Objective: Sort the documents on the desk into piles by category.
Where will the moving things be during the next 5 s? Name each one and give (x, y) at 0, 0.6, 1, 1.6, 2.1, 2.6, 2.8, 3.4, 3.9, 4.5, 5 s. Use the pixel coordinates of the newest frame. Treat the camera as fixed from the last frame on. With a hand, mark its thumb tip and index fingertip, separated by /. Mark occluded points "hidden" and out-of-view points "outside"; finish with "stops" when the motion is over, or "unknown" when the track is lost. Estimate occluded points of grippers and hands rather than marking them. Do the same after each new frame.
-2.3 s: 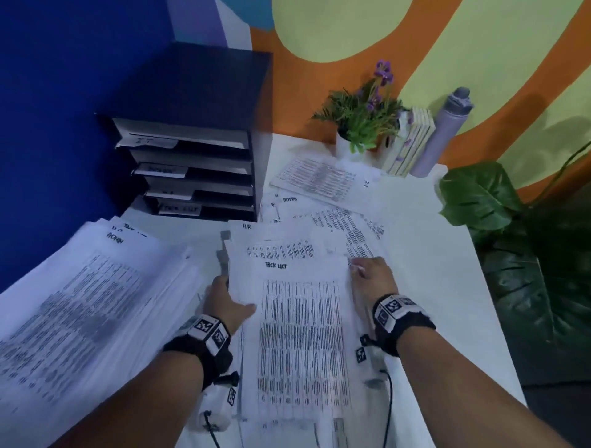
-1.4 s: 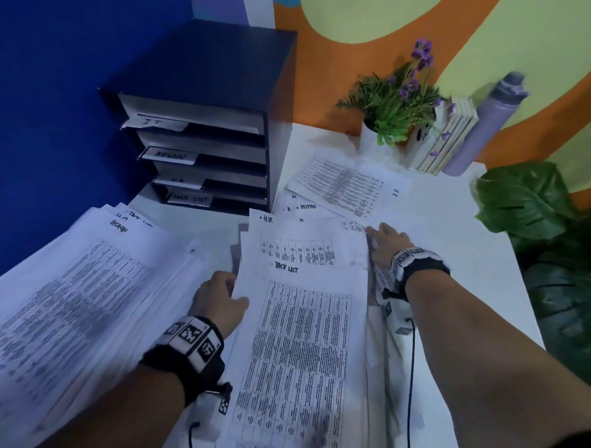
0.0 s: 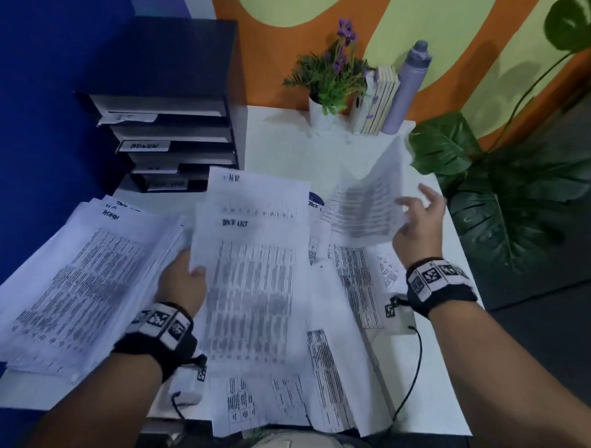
stack of printed documents: (254, 286) (261, 235) (244, 299) (248, 304) (265, 299) (249, 296) (251, 299) (253, 315) (250, 320) (274, 286) (286, 300)
H.R. sheet: (365, 203) (318, 204) hidden hidden hidden hidden hidden hidden hidden hidden hidden
loose printed sheets: hidden hidden (348, 320) (352, 302) (353, 287) (346, 236) (311, 187) hidden hidden hidden hidden
bunch of H.R. sheets: hidden hidden hidden hidden hidden hidden hidden (348, 260) (348, 260) (359, 270) (358, 254)
left hand: (198, 265)/(198, 247) (203, 201)/(209, 206) (198, 268)/(187, 260) (205, 286)/(201, 280) (231, 268)/(231, 262) (207, 273)/(190, 259) (207, 281)/(189, 273) (212, 299)/(201, 273) (199, 312)/(193, 304) (226, 272)/(225, 272) (249, 275)/(245, 278)
right hand: (414, 227)/(400, 207) (364, 190)/(356, 166) (357, 308)/(377, 283) (388, 270)/(392, 262) (372, 261)/(371, 263) (380, 205)/(379, 194) (370, 184)/(379, 195) (310, 279)/(314, 272) (304, 299)/(322, 285) (386, 281)/(393, 282) (355, 276)/(358, 268)

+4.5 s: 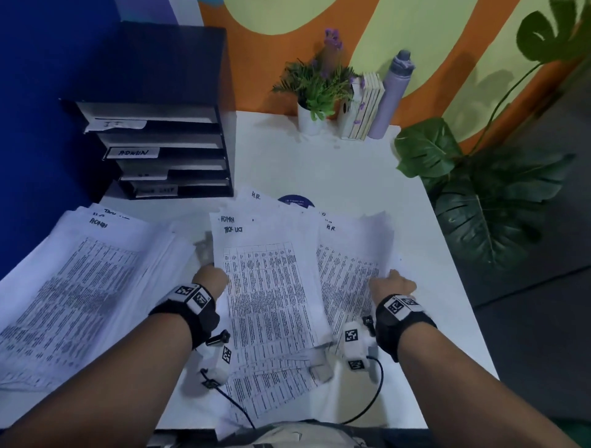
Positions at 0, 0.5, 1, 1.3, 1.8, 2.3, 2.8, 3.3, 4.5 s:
stack of printed documents: (268, 291) (280, 304) (260, 268) (263, 327) (257, 323) (260, 318) (256, 304) (246, 291) (251, 300)
bunch of H.R. sheets: (351, 272) (349, 257) (333, 143) (303, 174) hidden hidden hidden hidden hidden
Admin sheet: hidden hidden hidden hidden (338, 241) (338, 241) (313, 173) (242, 278) hidden
left hand: (219, 279)/(219, 278) (243, 280)/(239, 284) (215, 264)/(212, 252) (214, 302)/(213, 303) (222, 307)/(183, 282) (201, 306)/(184, 279) (210, 292)/(197, 274) (218, 301)/(191, 276) (222, 301)/(204, 270)
right hand: (377, 282)/(383, 283) (348, 278)/(350, 270) (394, 173)/(387, 173) (360, 181)/(359, 166) (290, 286)/(293, 273) (333, 294)/(323, 255) (319, 234)/(329, 194) (318, 258)/(318, 246) (298, 299)/(300, 275)

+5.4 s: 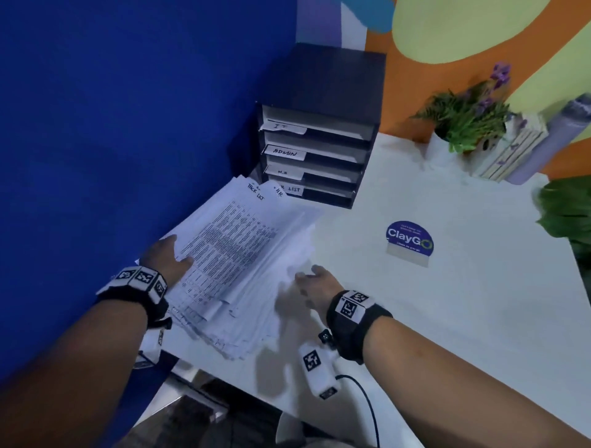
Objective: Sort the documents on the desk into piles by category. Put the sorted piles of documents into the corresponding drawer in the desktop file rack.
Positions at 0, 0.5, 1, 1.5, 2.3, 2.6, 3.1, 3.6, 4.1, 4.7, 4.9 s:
thick pile of printed documents: (235, 263) (248, 264) (291, 277) (381, 316) (350, 318) (353, 320) (344, 354) stops
Task List sheet: hidden hidden hidden hidden hidden (387, 333) (401, 335) (398, 332) (448, 276) (523, 274) (534, 265)
H.R. sheet: hidden hidden hidden hidden hidden hidden hidden hidden (385, 282) (405, 268) (406, 260)
left hand: (191, 256)/(171, 235) (217, 290)/(190, 258) (254, 281)/(235, 286) (351, 325)/(322, 294) (328, 328)/(311, 281) (322, 297)/(310, 278) (328, 295)/(330, 294) (345, 285)/(332, 274) (356, 275)/(353, 246) (355, 271)/(360, 246) (356, 268)/(365, 245)
right hand: (291, 276)/(304, 268) (265, 268)/(289, 281) (335, 293)/(349, 289) (426, 321)/(453, 310) (400, 308)/(419, 299) (430, 321)/(431, 319) (450, 325)/(450, 329) (451, 325)/(454, 329) (500, 309)/(512, 293) (507, 317)/(495, 304) (514, 301)/(503, 295)

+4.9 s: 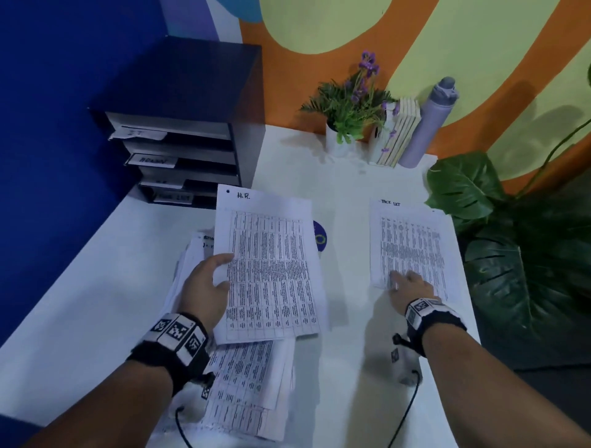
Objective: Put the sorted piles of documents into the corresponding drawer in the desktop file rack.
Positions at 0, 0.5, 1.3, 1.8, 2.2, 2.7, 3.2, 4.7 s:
thick pile of printed documents: (240, 369) (205, 319) (150, 324) outside stops
H.R. sheet: (270, 266) (266, 352) (198, 365) (388, 398) stops
Admin sheet: hidden hidden hidden (254, 268) (310, 283) (346, 225) (322, 227) (312, 231)
bunch of H.R. sheets: hidden hidden hidden hidden (182, 358) (182, 358) (170, 347) (188, 353)
left hand: (225, 280)/(233, 255) (207, 309)/(196, 280) (147, 315)/(146, 311) (206, 274)/(206, 270) (264, 288)/(262, 273) (208, 302)/(195, 269) (166, 313)/(138, 283) (171, 327)/(148, 298)
right hand: (394, 286)/(388, 281) (314, 306)/(314, 303) (270, 319)/(274, 313) (442, 367)/(450, 358) (376, 316)/(385, 316) (378, 269)/(373, 244) (338, 267)/(339, 244) (296, 328)/(300, 335)

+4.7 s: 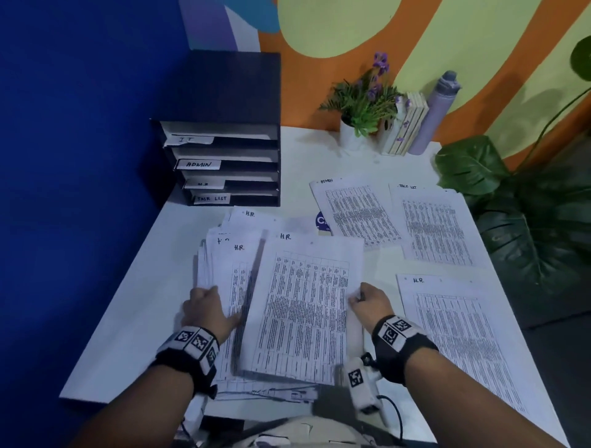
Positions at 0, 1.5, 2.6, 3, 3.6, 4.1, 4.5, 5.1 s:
bunch of H.R. sheets: (303, 309) (303, 317) (282, 317) (287, 319) (297, 320) (304, 322) (315, 315) (458, 340)
bunch of Admin sheets: hidden hidden hidden hidden hidden hidden (249, 320) (331, 296)
left hand: (242, 311)/(213, 288) (231, 327)/(208, 290) (231, 289)/(232, 275) (227, 278)/(229, 276) (225, 272)/(226, 272) (234, 276)/(228, 266) (249, 289)/(230, 255) (288, 263)/(267, 233)
right hand: (353, 299)/(361, 303) (343, 298)/(346, 298) (327, 279)/(328, 273) (324, 272)/(323, 270) (332, 276)/(330, 271) (339, 277)/(333, 264) (356, 277)/(354, 269) (510, 311)/(503, 295)

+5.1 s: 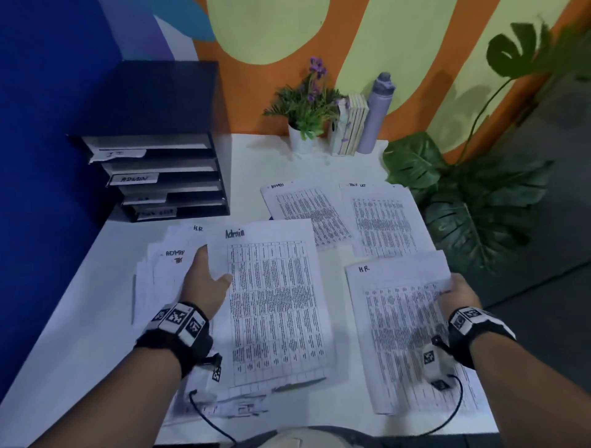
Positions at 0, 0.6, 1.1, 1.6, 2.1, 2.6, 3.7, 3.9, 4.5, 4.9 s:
bunch of Admin sheets: (270, 303) (292, 281) (297, 284) (284, 224) (310, 217) (302, 215) (299, 222) stops
bunch of Task List sheets: hidden hidden hidden (224, 329) (224, 329) (224, 329) (233, 320) (230, 324) (253, 322) (334, 332)
Admin sheet: hidden hidden hidden hidden hidden hidden hidden (169, 282) (171, 316) (208, 320)
left hand: (228, 273)/(205, 244) (250, 266)/(235, 240) (228, 267)/(236, 268) (215, 262)/(201, 244) (204, 317)/(186, 288) (197, 321)/(178, 293) (176, 308)/(166, 293) (171, 311)/(168, 294) (164, 302)/(159, 291) (162, 313)/(159, 303)
right hand: (449, 297)/(444, 282) (334, 270)/(336, 267) (338, 275)/(341, 276) (333, 247)/(335, 210) (343, 243)/(322, 223) (292, 240)/(296, 230) (264, 304)/(274, 291) (272, 284)/(277, 286) (294, 290)/(300, 259) (368, 307)/(381, 268)

